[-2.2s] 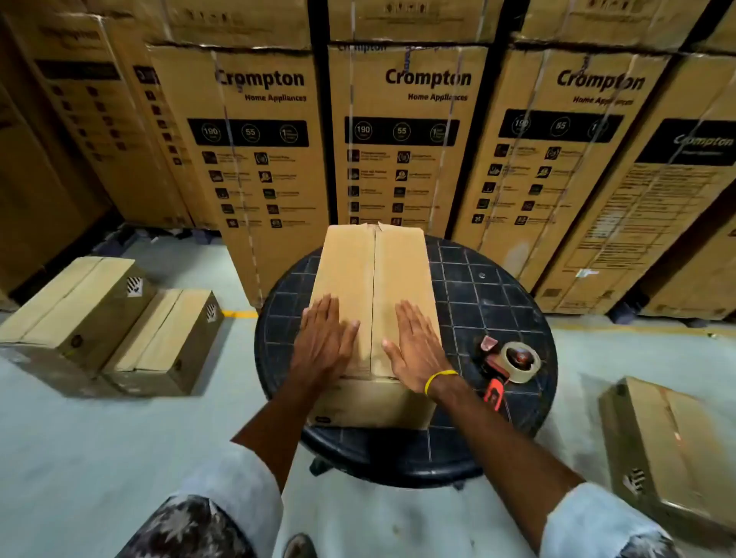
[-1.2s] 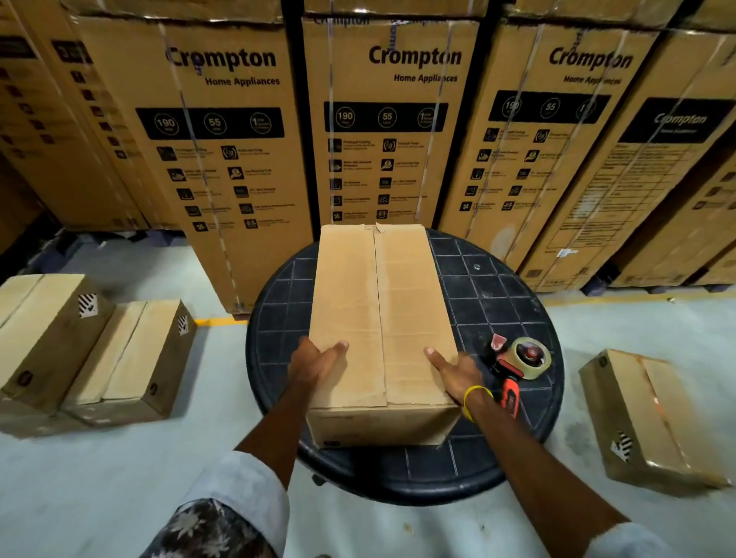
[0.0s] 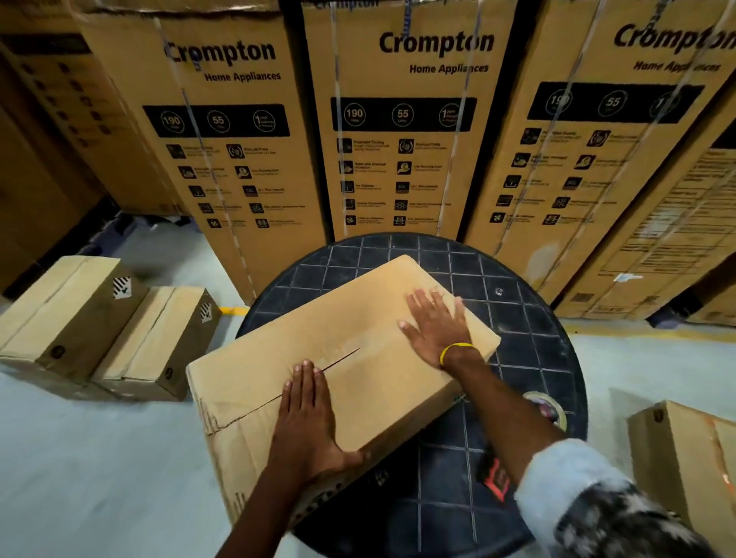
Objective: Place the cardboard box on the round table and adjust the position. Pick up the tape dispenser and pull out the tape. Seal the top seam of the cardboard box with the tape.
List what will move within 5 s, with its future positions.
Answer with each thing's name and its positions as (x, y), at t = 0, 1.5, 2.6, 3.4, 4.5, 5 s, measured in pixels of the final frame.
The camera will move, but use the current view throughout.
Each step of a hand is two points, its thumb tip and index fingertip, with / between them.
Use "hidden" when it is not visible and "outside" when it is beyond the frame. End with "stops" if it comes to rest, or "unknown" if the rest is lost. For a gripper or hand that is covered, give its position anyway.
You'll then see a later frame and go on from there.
red tape dispenser with clear tape roll: (529, 428) (524, 426) (470, 341) (390, 333) (325, 331) (322, 336)
left hand: (374, 450)/(316, 373) (428, 463)/(414, 355) (350, 318)/(392, 336) (308, 340)/(307, 338) (195, 328)/(187, 332) (214, 340)/(206, 344)
right hand: (404, 320)/(412, 292) (493, 441)/(494, 457) (429, 384)/(441, 391) (369, 390)/(371, 353) (311, 357)/(333, 342) (316, 357)/(335, 352)

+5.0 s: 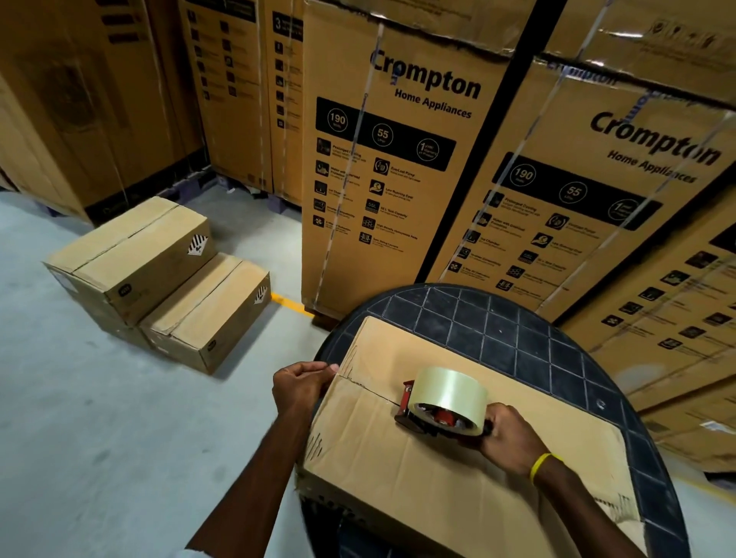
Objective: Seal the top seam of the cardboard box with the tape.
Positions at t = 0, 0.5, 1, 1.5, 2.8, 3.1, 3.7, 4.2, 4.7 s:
plain brown cardboard box: (460, 449) (460, 449) (460, 449) (460, 449) (460, 449) (460, 449) (460, 449) (487, 401) (479, 393)
red tape dispenser with clear tape roll: (443, 405) (448, 401) (455, 404) (484, 416) (632, 492) (698, 523) (709, 531) (675, 543) (650, 545)
left hand: (340, 372)/(327, 372) (381, 414)/(371, 358) (385, 514)/(407, 382) (393, 504)/(408, 378) outside/(557, 455) outside/(561, 458) outside/(611, 485) outside/(577, 470) (557, 557)/(582, 472)
right hand: (453, 440)/(465, 436) (459, 437)/(475, 433) (464, 435)/(481, 432) (498, 442)/(508, 438) (617, 523)/(611, 502) (683, 557)/(669, 532) outside/(661, 530) outside/(618, 557) outside

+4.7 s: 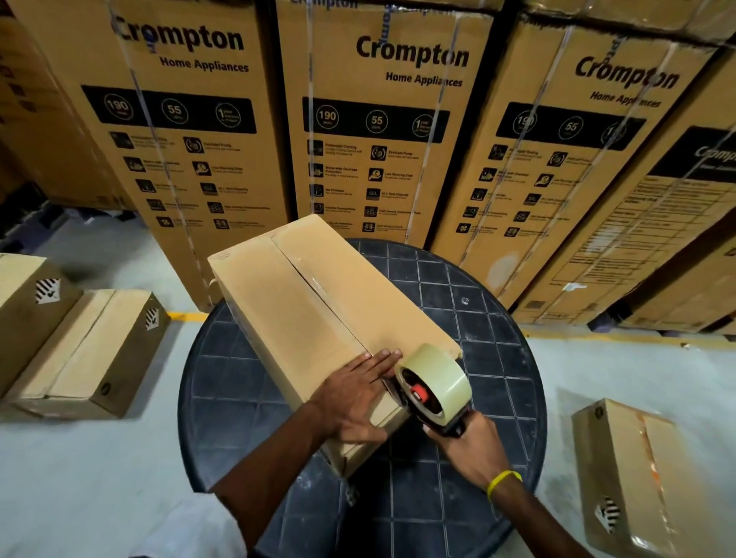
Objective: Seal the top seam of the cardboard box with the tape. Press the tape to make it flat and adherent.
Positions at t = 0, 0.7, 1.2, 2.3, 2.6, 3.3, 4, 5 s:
red tape dispenser with clear tape roll: (430, 391) (475, 459) hidden (478, 492) (511, 471) (487, 468) stops
left hand: (392, 433)/(403, 358) (393, 434)/(402, 358) (408, 424)/(432, 375) (436, 409)/(432, 412) (436, 409)/(427, 412) (436, 404)/(429, 414) (394, 438)/(425, 378) (396, 434)/(426, 376)
right hand: (424, 435)/(435, 426) (462, 502)/(480, 483) unknown

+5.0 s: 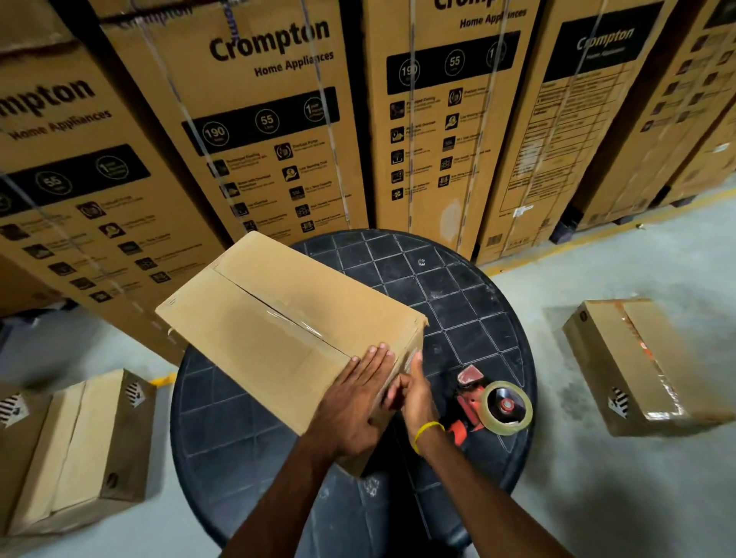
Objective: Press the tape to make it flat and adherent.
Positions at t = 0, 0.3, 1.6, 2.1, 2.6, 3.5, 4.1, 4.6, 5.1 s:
plain brown cardboard box: (293, 337) (293, 337) (284, 337) (322, 361) (321, 362) (298, 327) (324, 327) stops
left hand: (378, 416)/(390, 351) (375, 380)/(383, 351) (300, 340)/(284, 318) (314, 355)/(322, 338) (188, 434)/(214, 383) (295, 443)/(270, 414) (344, 426)/(317, 407) (339, 435)/(317, 402) (341, 431)/(314, 399)
right hand: (419, 347)/(385, 397) (388, 374)/(385, 371) (365, 321)/(379, 300) (339, 331)/(365, 291) (263, 394)/(307, 330) (279, 447)/(265, 383) (369, 410)/(325, 390) (355, 430)/(345, 379) (343, 425)/(347, 380)

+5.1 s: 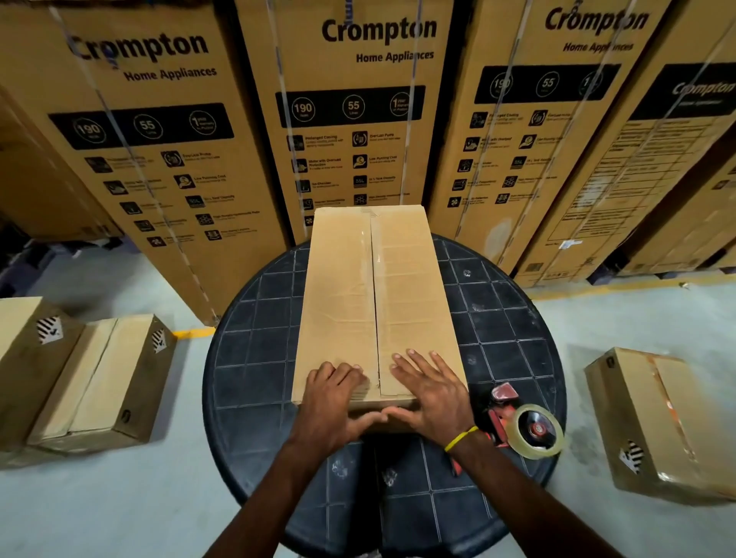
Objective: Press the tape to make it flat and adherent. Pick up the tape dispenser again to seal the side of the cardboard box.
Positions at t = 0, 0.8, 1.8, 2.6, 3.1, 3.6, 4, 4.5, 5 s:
red tape dispenser with clear tape roll: (520, 428) (522, 427) (530, 379) (432, 362) (380, 361) (434, 377) stops
left hand: (386, 415)/(362, 379) (408, 404)/(388, 349) (418, 395)/(398, 340) (364, 369)/(354, 362) (304, 373)/(292, 371) (276, 385)/(260, 389) (278, 393)/(263, 396) (290, 395)/(276, 397) (289, 437)/(286, 400)
right hand: (384, 410)/(393, 368) (470, 431)/(460, 438) (490, 430)/(497, 418) (411, 409)/(426, 366) (399, 392)/(393, 352) (455, 394)/(448, 372) (449, 405)/(445, 378) (465, 397)/(438, 372) (462, 399)/(437, 371)

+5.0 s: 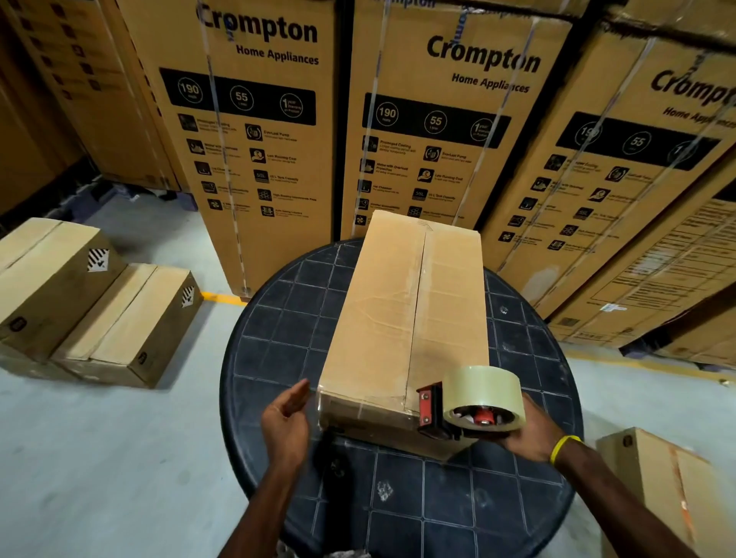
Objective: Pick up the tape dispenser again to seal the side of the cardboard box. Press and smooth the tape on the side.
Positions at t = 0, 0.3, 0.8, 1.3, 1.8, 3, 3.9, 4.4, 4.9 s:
red tape dispenser with clear tape roll: (471, 404) (471, 401) (467, 398) (461, 401) (505, 410) (559, 444) (549, 462) stops
left hand: (303, 422)/(309, 385) (321, 430)/(335, 398) (478, 417)/(474, 373) (404, 444)/(412, 378) (362, 434)/(407, 397) (506, 419)/(499, 426) (503, 424)/(501, 434) (505, 420)/(504, 429) (507, 439)/(504, 384)
right hand: (484, 434)/(467, 399) (474, 443)/(464, 400) (483, 427)/(485, 424) (474, 439)/(479, 421) (532, 440)/(521, 426) (599, 476)/(603, 470) (508, 464)/(514, 489) (510, 438)/(488, 448) (485, 440)/(486, 439)

